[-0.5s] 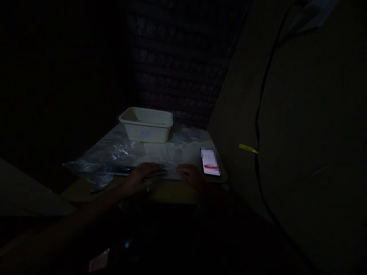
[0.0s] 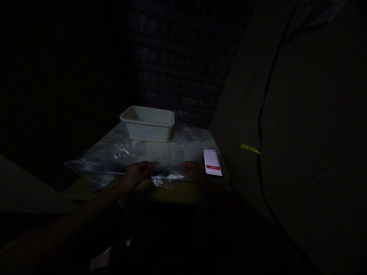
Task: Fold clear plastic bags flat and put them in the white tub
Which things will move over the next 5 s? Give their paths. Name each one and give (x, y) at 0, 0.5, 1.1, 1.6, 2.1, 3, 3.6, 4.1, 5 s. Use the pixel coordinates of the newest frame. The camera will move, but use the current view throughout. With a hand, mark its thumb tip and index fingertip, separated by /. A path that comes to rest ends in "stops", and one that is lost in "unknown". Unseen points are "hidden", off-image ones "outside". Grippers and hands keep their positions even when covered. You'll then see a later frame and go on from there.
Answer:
clear plastic bag: (169, 172) (166, 162) (166, 160) (167, 161) (169, 161) (169, 161) (169, 161) (167, 148) (166, 161)
left hand: (153, 168)/(155, 169) (152, 165)/(151, 162) (151, 163)/(149, 161) (152, 161)/(150, 158) (168, 167)/(170, 159) (169, 181)/(173, 179) (166, 177)/(168, 179) unknown
right hand: (182, 167)/(177, 168) (181, 164)/(178, 157) (181, 164)/(180, 159) (181, 166)/(181, 159) (176, 155)/(174, 149) (184, 152)/(184, 147) (184, 152)/(183, 148) (194, 142)/(182, 144) (179, 157)/(178, 157)

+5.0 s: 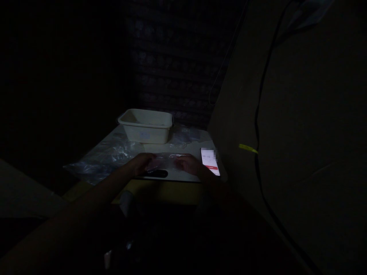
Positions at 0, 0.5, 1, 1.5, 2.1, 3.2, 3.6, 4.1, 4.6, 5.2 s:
clear plastic bag: (164, 162) (166, 155) (168, 162) (165, 163) (165, 164) (176, 166) (169, 154) (171, 156) (171, 162) (173, 163)
left hand: (157, 158)/(159, 158) (154, 159)/(156, 154) (154, 157)/(156, 158) (162, 166)/(165, 158) (162, 169)/(165, 160) (171, 182)/(175, 175) (166, 154)/(166, 158) (166, 160)/(166, 160) (162, 162)/(167, 159) (179, 185)/(175, 160)
right hand: (177, 159)/(175, 158) (180, 157)/(177, 154) (184, 159)/(179, 155) (165, 160)/(166, 152) (162, 168)/(167, 158) (187, 156)/(186, 157) (187, 146)/(177, 153) (176, 159)/(176, 160) (180, 158)/(177, 154) (172, 170)/(172, 160)

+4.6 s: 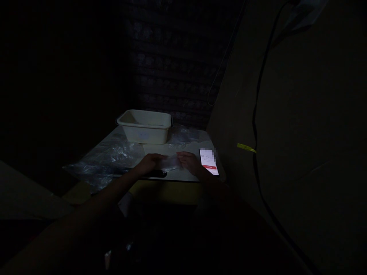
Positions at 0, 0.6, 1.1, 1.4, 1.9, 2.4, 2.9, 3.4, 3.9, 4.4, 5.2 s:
clear plastic bag: (170, 162) (172, 163) (174, 165) (174, 165) (175, 167) (175, 162) (176, 163) (177, 163) (179, 164) (168, 154) (169, 123)
left hand: (162, 162)/(166, 159) (178, 185)/(174, 160) unknown
right hand: (179, 158)/(176, 155) (171, 170)/(171, 160) (171, 171)/(171, 161) (174, 166)/(173, 157) (179, 167)/(175, 161) (179, 163)/(177, 154) (171, 169)/(172, 159) (181, 155)/(178, 152) (185, 157)/(183, 160) (173, 150)/(170, 151) (172, 125)/(171, 125)

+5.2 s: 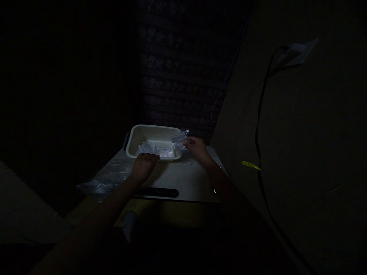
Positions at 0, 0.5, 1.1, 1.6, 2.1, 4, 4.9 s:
clear plastic bag: (180, 141) (164, 153) (163, 151) (162, 150) (164, 150) hidden hidden
left hand: (155, 162)/(159, 159) (156, 166)/(160, 163) (158, 154)/(160, 146) (157, 159)/(157, 156) (159, 162)/(158, 160) (172, 131)/(167, 142) (174, 171)/(170, 174)
right hand: (183, 143)/(182, 143) (169, 153)/(165, 150) (196, 147)/(192, 145) (168, 149)/(166, 150) (169, 148)/(169, 145) (196, 151)/(191, 150) (195, 158)/(191, 155)

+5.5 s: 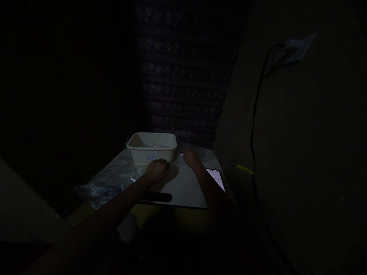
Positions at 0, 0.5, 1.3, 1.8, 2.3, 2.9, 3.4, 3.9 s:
clear plastic bag: (186, 155) (186, 162) (178, 166) (173, 162) (174, 177) (177, 172) (182, 165) (185, 168)
left hand: (169, 167)/(167, 170) (186, 158)/(184, 144) (170, 156)/(169, 158) (163, 154)/(164, 154) (168, 157)/(168, 157) (167, 156)/(166, 158) (167, 148)/(165, 149) (171, 159)/(169, 158)
right hand: (187, 154)/(183, 153) (182, 147)/(178, 148) (189, 156)/(185, 155) (185, 155)/(181, 149) (184, 156)/(184, 158) (194, 149)/(192, 149) (199, 141)/(196, 143) (202, 146)/(200, 146)

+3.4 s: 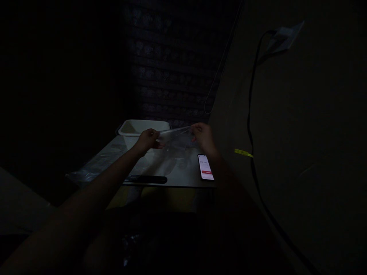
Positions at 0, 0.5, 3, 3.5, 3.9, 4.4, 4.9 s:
clear plastic bag: (175, 150) (178, 153) (167, 165) (166, 164) (165, 165) (160, 165) (159, 166)
left hand: (161, 134)/(159, 135) (165, 145)/(163, 144) (179, 187)/(185, 183) (180, 190)/(183, 186) (180, 190)/(182, 186) (177, 189)/(179, 187) (176, 187)/(177, 186)

